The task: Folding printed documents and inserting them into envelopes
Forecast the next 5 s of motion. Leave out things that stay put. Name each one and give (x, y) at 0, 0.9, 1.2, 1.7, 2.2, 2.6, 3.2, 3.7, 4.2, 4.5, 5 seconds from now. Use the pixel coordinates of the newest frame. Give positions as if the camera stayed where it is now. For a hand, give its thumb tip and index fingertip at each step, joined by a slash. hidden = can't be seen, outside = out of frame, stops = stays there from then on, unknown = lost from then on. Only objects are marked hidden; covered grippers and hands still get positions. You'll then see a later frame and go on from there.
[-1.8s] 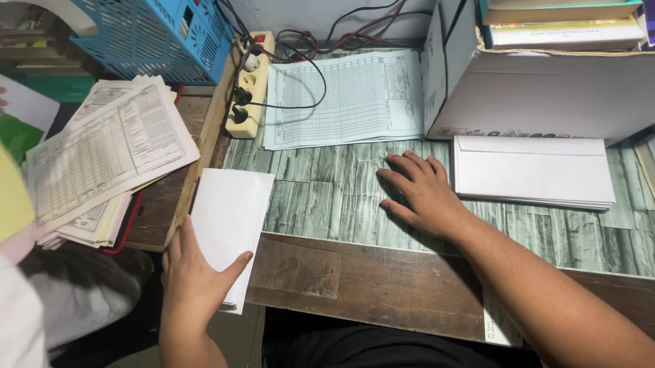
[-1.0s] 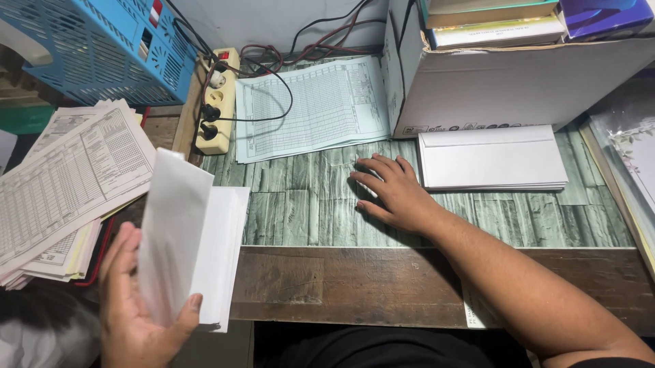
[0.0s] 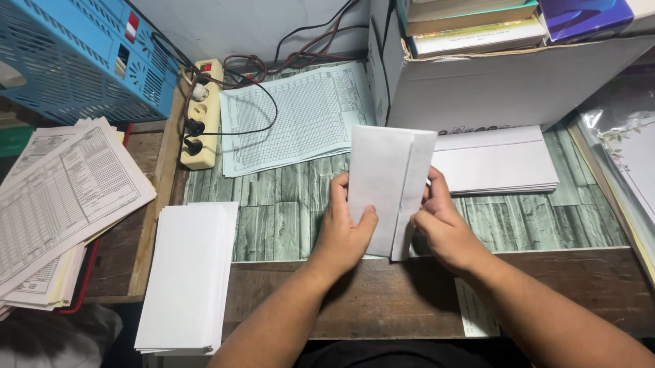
white envelope: (389, 192) (382, 194) (383, 191) (348, 189) (363, 185) (369, 211) (381, 263) (380, 256) (399, 262) (404, 264) (406, 260)
white printed receipt sheet: hidden (404, 197) (415, 192) (460, 175) (408, 218) (416, 197) (395, 188) (335, 179) (344, 182) stops
left hand: (372, 212)/(357, 182) (394, 228)/(336, 160) (405, 235)/(341, 161) (367, 213)/(311, 151) (384, 231)/(354, 189) (386, 255)/(356, 197) (389, 217)/(377, 194) (332, 182)/(331, 176) (344, 183)/(340, 180) stops
right hand: (413, 218)/(411, 162) (411, 198)/(420, 185) (402, 208)/(403, 196) (484, 174)/(471, 159) (431, 212)/(424, 211) (447, 200)/(443, 198) (414, 190)/(415, 180) (389, 277)/(380, 212) (414, 299)/(415, 230) (421, 301)/(420, 230) (416, 286)/(412, 224)

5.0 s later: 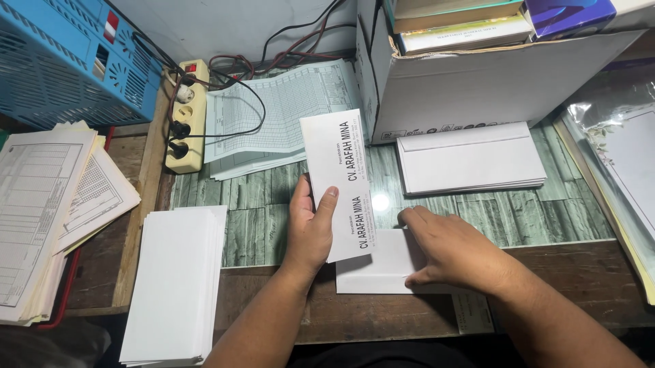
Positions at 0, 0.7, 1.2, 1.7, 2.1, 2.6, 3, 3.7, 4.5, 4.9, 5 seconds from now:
white envelope: (401, 261) (496, 142) (484, 153) (472, 159) stops
white printed receipt sheet: (339, 185) (319, 179) (333, 181) (366, 184) (393, 198) (399, 210) (414, 193) (403, 263) (381, 281) stops
left hand: (338, 185)/(335, 181) (314, 188)/(310, 168) (329, 189)/(328, 170) (352, 196)/(355, 192) (381, 214)/(365, 195) (381, 209)/(382, 216) (348, 196)/(348, 200) (316, 245)/(316, 247) (381, 314)/(385, 262) (384, 314)/(375, 249) (381, 309)/(357, 241)
right hand: (412, 287)/(406, 223) (497, 165)/(511, 171) (502, 158)/(495, 164) (472, 189)/(484, 197) (423, 204)/(419, 182) (414, 222)/(405, 198) (458, 217)/(452, 201) (545, 263)/(452, 225) (423, 264)/(408, 244) (393, 306)/(391, 240) (409, 296)/(410, 232)

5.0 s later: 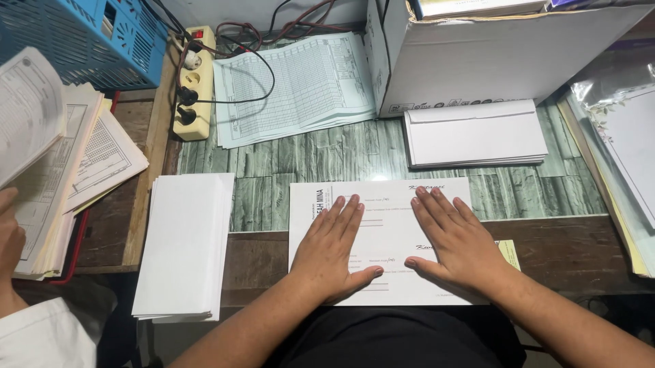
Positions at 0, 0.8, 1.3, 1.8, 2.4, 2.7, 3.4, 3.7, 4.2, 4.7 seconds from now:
white printed receipt sheet: (384, 243) (385, 242) (385, 241) (391, 238) (380, 231) (369, 243) (235, 201) (241, 134) (285, 136) (295, 134)
left hand: (381, 271)/(360, 209) (374, 272)/(344, 212) (362, 257)/(330, 208) (353, 248)/(332, 211) (315, 299)/(347, 273) (312, 317)/(310, 261) (300, 250)/(291, 219) (333, 174)/(310, 124) (338, 189)/(319, 139) (320, 182)/(313, 150)
right hand: (407, 263)/(412, 203) (414, 281)/(423, 220) (423, 313)/(409, 253) (451, 288)/(430, 267) (476, 258)/(452, 226) (481, 259)/(454, 244) (339, 294)/(320, 216) (326, 176)/(326, 118) (342, 137)/(350, 131) (348, 141)/(353, 133)

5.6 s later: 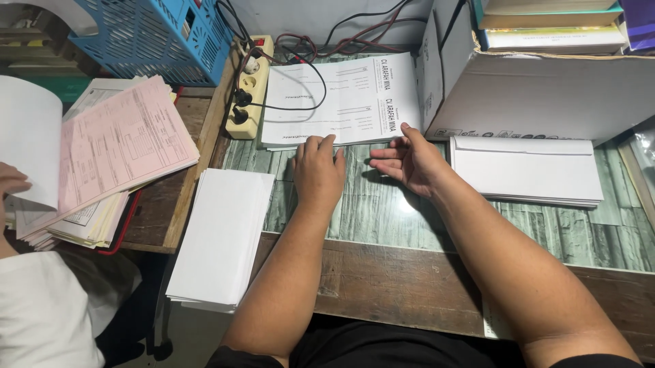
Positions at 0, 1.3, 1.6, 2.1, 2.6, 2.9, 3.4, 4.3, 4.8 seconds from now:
white envelope: (221, 237) (225, 225) (221, 198) (455, 156) (438, 187) (431, 184) (430, 182) (431, 197) (449, 195)
pale green grid form: hidden hidden hidden hidden hidden (433, 186) (450, 196) (437, 194) (457, 194)
left hand: (339, 152)/(332, 138) (232, 223)/(225, 211) (211, 242)/(196, 229) (417, 172)/(422, 161) (452, 209)/(406, 155) (436, 208)/(400, 155) (441, 207)/(404, 154) (406, 183)/(415, 172) (424, 186)/(425, 185)
right hand: (403, 124)/(391, 145) (448, 251)/(477, 252) (449, 251)/(468, 257) (474, 203)/(476, 161) (449, 219)/(442, 189) (460, 197)/(488, 181) (450, 201)/(459, 202) (466, 203)/(442, 180) (471, 189)/(456, 184)

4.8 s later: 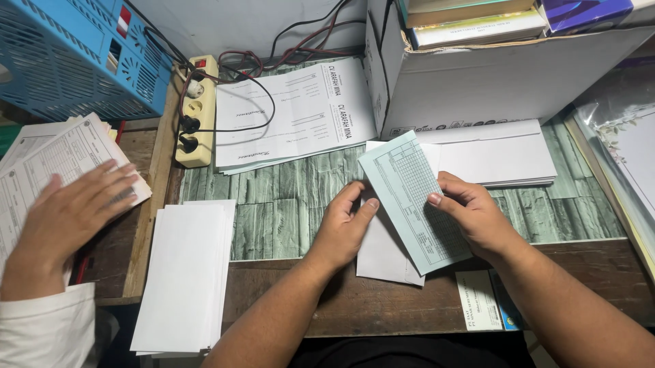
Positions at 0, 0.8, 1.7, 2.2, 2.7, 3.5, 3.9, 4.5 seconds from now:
white envelope: (389, 223) (477, 166) (488, 169) stops
pale green grid form: (414, 202) (360, 197) (385, 203) (389, 197) (404, 206) (398, 185) (405, 195) (408, 196)
left hand: (379, 200)/(381, 199) (340, 175)/(347, 165) (383, 196)/(369, 183) (375, 193)/(371, 191) (379, 193)/(378, 184) (337, 169)/(334, 167) (340, 170)/(336, 167) (343, 175)/(339, 169)
right hand: (427, 195)/(412, 192) (445, 199)/(487, 149) (412, 215)/(407, 170) (409, 217)/(406, 192) (432, 218)/(420, 200) (457, 190)/(455, 190) (449, 202)/(426, 176) (462, 174)/(444, 168)

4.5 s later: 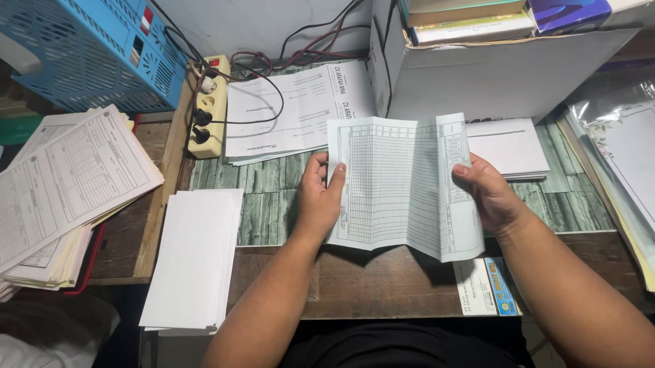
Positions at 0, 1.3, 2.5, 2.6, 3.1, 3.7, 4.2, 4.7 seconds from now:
pale green grid form: (403, 186) (393, 258) (382, 260) (383, 260) (383, 261) (376, 263) (355, 255) (350, 248)
left hand: (343, 165)/(340, 159) (318, 229)/(304, 189) (396, 326)/(405, 264) (396, 327)/(397, 268) (372, 289)/(330, 229) (369, 299)/(356, 241) (346, 282)/(308, 226) (325, 281)/(282, 226)
right hand: (454, 165)/(438, 160) (462, 245)/(463, 244) (387, 281)/(378, 233) (380, 284)/(376, 234) (411, 273)/(430, 223) (400, 302)/(394, 251) (401, 321)/(382, 264) (384, 294)/(374, 241)

